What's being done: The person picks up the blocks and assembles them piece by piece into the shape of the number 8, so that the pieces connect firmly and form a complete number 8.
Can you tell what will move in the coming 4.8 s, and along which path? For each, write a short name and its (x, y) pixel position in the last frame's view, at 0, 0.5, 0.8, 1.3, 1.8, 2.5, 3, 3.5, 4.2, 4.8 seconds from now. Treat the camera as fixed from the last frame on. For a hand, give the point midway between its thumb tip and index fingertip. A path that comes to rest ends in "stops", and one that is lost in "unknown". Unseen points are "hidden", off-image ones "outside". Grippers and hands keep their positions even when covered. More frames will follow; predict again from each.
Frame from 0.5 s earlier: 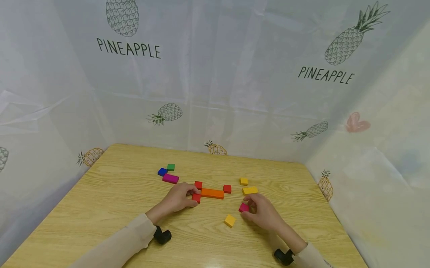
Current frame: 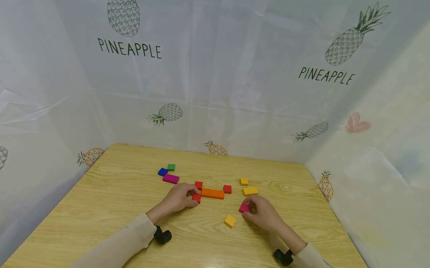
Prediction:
small magenta square block: (244, 208) (243, 208) (239, 206) (235, 205) (232, 204) (229, 203) stops
right hand: (245, 213) (243, 213) (239, 211) (235, 210) (232, 209) (229, 208) stops

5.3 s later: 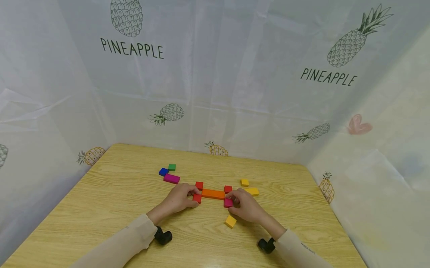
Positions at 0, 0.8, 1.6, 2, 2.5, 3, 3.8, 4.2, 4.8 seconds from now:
small yellow square block: (231, 221) (231, 221) (231, 221) (231, 221) (232, 221) (232, 221) (229, 215) (228, 214) (227, 212)
right hand: (229, 207) (231, 206) (235, 215) (233, 222) (231, 226) (232, 227) (229, 221) (228, 220) (227, 218)

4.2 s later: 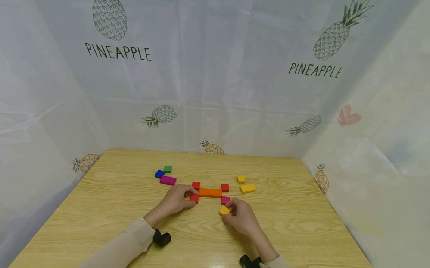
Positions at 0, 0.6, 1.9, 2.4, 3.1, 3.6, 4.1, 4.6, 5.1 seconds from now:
left hand: (196, 204) (196, 204) (196, 204) (196, 204) (196, 204) (196, 204) (196, 204) (196, 204) (191, 195)

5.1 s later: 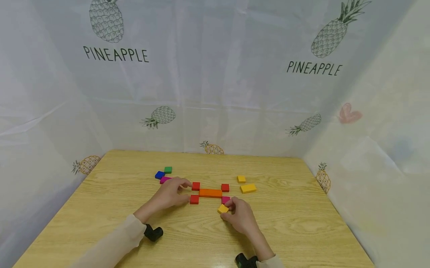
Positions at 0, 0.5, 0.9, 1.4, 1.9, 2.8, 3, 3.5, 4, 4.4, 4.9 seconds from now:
small blue square block: (160, 175) (160, 175) (160, 175) (160, 175) (160, 175) (154, 175) (152, 176) (152, 182) (160, 191) (171, 200) (183, 208)
left hand: (191, 195) (169, 176) (159, 174) (159, 177) (159, 178) (154, 178) (152, 178) (152, 184) (161, 195) (172, 204) (185, 213)

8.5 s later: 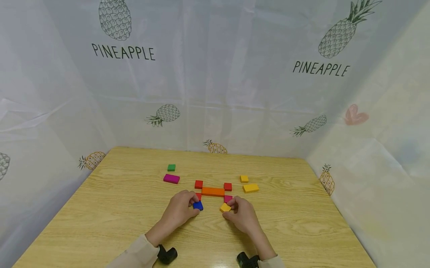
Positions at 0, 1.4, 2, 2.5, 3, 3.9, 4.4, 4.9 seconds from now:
right hand: (226, 214) (226, 214) (226, 214) (226, 214) (234, 206) (252, 190) stops

